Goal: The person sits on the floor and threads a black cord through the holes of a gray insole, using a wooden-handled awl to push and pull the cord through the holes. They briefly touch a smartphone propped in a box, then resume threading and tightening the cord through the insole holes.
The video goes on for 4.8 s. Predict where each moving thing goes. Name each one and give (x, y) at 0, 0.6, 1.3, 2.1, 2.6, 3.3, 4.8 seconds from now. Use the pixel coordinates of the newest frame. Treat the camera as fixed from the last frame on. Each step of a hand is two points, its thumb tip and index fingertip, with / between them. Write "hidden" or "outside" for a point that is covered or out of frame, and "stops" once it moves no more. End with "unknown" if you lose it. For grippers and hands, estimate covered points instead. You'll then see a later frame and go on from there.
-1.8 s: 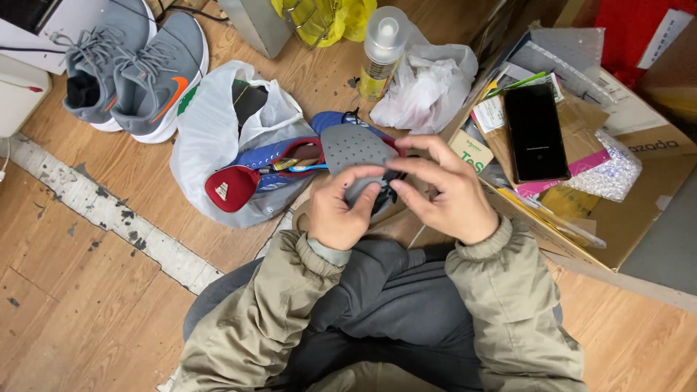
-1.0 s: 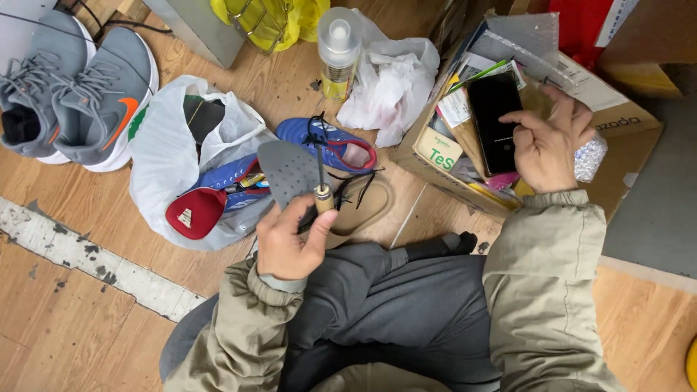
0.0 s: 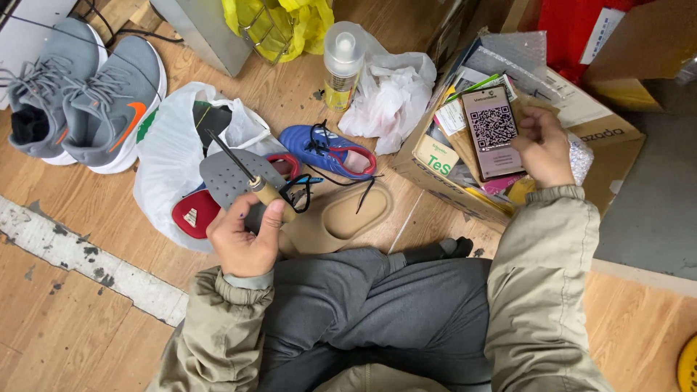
gray perforated insole: (240, 185) (232, 187) (235, 187) (246, 184) (256, 188) stops
left hand: (279, 205)/(263, 198) (275, 203)/(267, 204) (272, 203)/(268, 206) (280, 201)/(272, 195) (287, 203)/(281, 199) stops
right hand: (518, 144)/(522, 112) (520, 113)/(528, 104) (506, 127)/(519, 109) (512, 127)/(536, 104) (554, 140)/(538, 122) (518, 176)/(525, 122) (520, 151)/(510, 126)

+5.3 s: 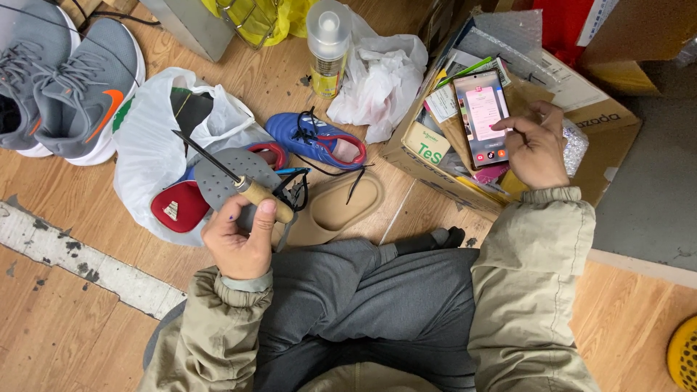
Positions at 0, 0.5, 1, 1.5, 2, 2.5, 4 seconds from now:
gray perforated insole: (236, 185) (236, 185) (237, 185) (236, 184) (237, 184) (238, 186) (308, 210)
wooden-handled awl: (244, 186) (242, 185) (243, 185) (244, 187) (243, 187) (246, 187) (283, 196)
black cord: (294, 189) (293, 190) (294, 190) (295, 191) (295, 191) (294, 192) (324, 210)
left hand: (268, 203)/(263, 197) (269, 203)/(264, 198) (271, 203)/(264, 195) (269, 203)/(264, 197) (269, 203)/(263, 197) (273, 203)/(268, 197) (287, 212)/(303, 215)
right hand: (515, 139)/(497, 132) (520, 131)/(505, 114) (521, 135)/(501, 129) (537, 131)/(518, 125) (540, 130)/(521, 124) (526, 140)/(505, 125) (335, 196)/(317, 191)

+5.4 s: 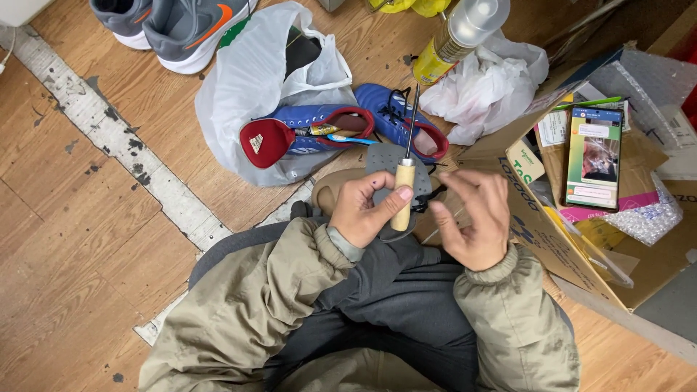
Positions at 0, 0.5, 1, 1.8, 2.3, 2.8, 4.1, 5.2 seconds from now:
gray perforated insole: (392, 180) (392, 179) (391, 170) (430, 178) (409, 214) (395, 184) (389, 167) (382, 169)
wooden-handled awl: (405, 169) (407, 169) (407, 167) (471, 209) (479, 243) (462, 194) (437, 199) (438, 202)
black cord: (429, 196) (428, 196) (476, 161) (466, 132) (456, 160) (443, 166) (432, 161) (428, 163)
left hand: (408, 190)/(404, 198) (409, 192)/(404, 199) (413, 192)/(403, 196) (404, 201)/(383, 137) (409, 195)/(415, 199) (411, 194)/(408, 194) (407, 187)/(403, 186) (399, 181)/(395, 185)
right hand: (439, 197)/(439, 179) (428, 200)/(433, 186) (491, 168)/(503, 148) (431, 208)/(442, 193) (440, 219)/(430, 222) (469, 201)/(449, 190) (436, 203)/(431, 202) (441, 204)/(436, 203)

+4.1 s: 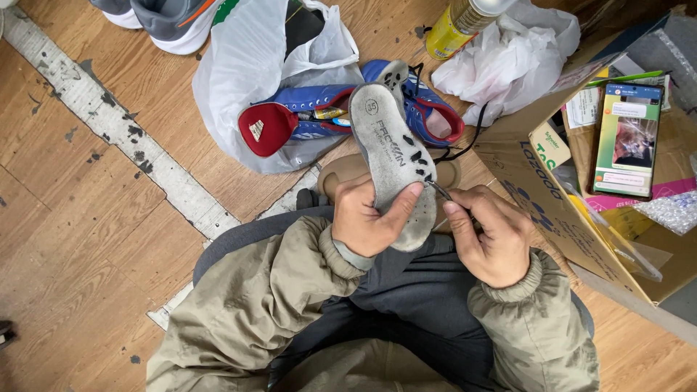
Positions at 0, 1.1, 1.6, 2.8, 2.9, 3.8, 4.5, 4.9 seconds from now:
gray perforated insole: (396, 163) (388, 165) (392, 167) (393, 167) (397, 169) (407, 179) stops
wooden-handled awl: (450, 197) (451, 200) (448, 201) (469, 208) (495, 213) (459, 229) (451, 229) (450, 231)
black cord: (444, 157) (440, 159) (442, 159) (442, 159) (441, 159) (434, 178) stops
left hand: (416, 186)/(412, 184) (407, 179)/(403, 183) (411, 182)/(407, 181) (414, 184)/(405, 190) (417, 186)/(401, 201) (423, 199)/(402, 215) stops
right hand: (448, 201)/(443, 201) (453, 202)/(448, 201) (446, 199)/(442, 199) (455, 201)/(447, 203) (461, 196)/(458, 191) (440, 196)/(436, 189) stops

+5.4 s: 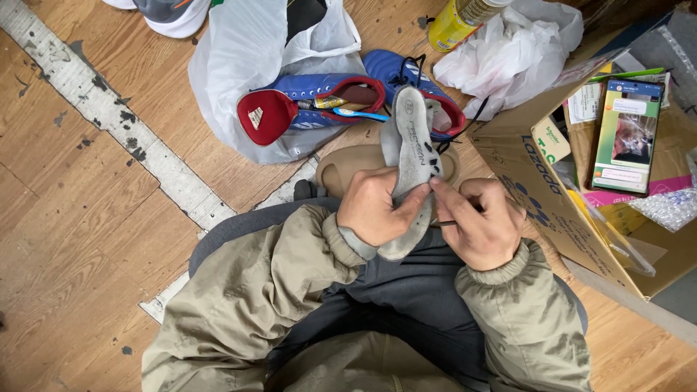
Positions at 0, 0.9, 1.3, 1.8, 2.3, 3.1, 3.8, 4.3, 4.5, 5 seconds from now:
gray perforated insole: (412, 172) (405, 167) (406, 165) (403, 166) (413, 173) (391, 156) (449, 175) (419, 161) (413, 165) (425, 172)
wooden-handled awl: (450, 223) (498, 222) (494, 225) (488, 229) (529, 230) (590, 232) (495, 215) (495, 214) (499, 222) (483, 215)
black cord: (436, 172) (452, 190) (438, 189) (442, 191) (438, 188) (509, 182) (429, 233) (448, 188) (435, 196) (439, 192)
left hand: (424, 190)/(401, 205) (417, 179)/(394, 197) (417, 182)/(393, 201) (414, 176)/(392, 197) (424, 187)/(401, 204) (402, 162)/(398, 161) (422, 179)/(416, 156) (429, 193)/(428, 174) (428, 187)/(426, 167) (432, 197)/(427, 172)
right hand: (446, 186)/(438, 182) (466, 196)/(472, 189) (461, 187)/(451, 190) (461, 194)/(459, 193) (450, 186)/(447, 193) (652, 190)/(636, 180) (476, 191)/(462, 190) (474, 181)/(477, 170) (458, 191)/(465, 187) (446, 194)/(450, 192)

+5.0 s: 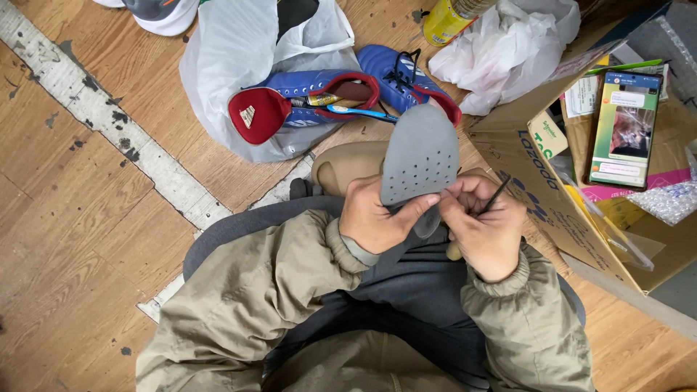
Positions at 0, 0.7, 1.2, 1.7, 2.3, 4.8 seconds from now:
gray perforated insole: (420, 172) (427, 215) (420, 207) (417, 207) (430, 192) (401, 264)
wooden-handled awl: (479, 215) (471, 229) (468, 226) (466, 222) hidden (435, 225)
black cord: (435, 192) (441, 186) (426, 181) (430, 193) (437, 182) (468, 240)
left hand: (428, 197)/(423, 172) (432, 211)/(436, 202) (422, 202)/(424, 198) (418, 196)/(421, 196) (427, 193)/(429, 192) (445, 248)/(433, 241)
right hand: (442, 194)/(446, 192) (446, 214)/(444, 218) (439, 198)/(436, 198) (438, 193)/(436, 192) (444, 189)/(439, 184) (618, 201)/(684, 148)

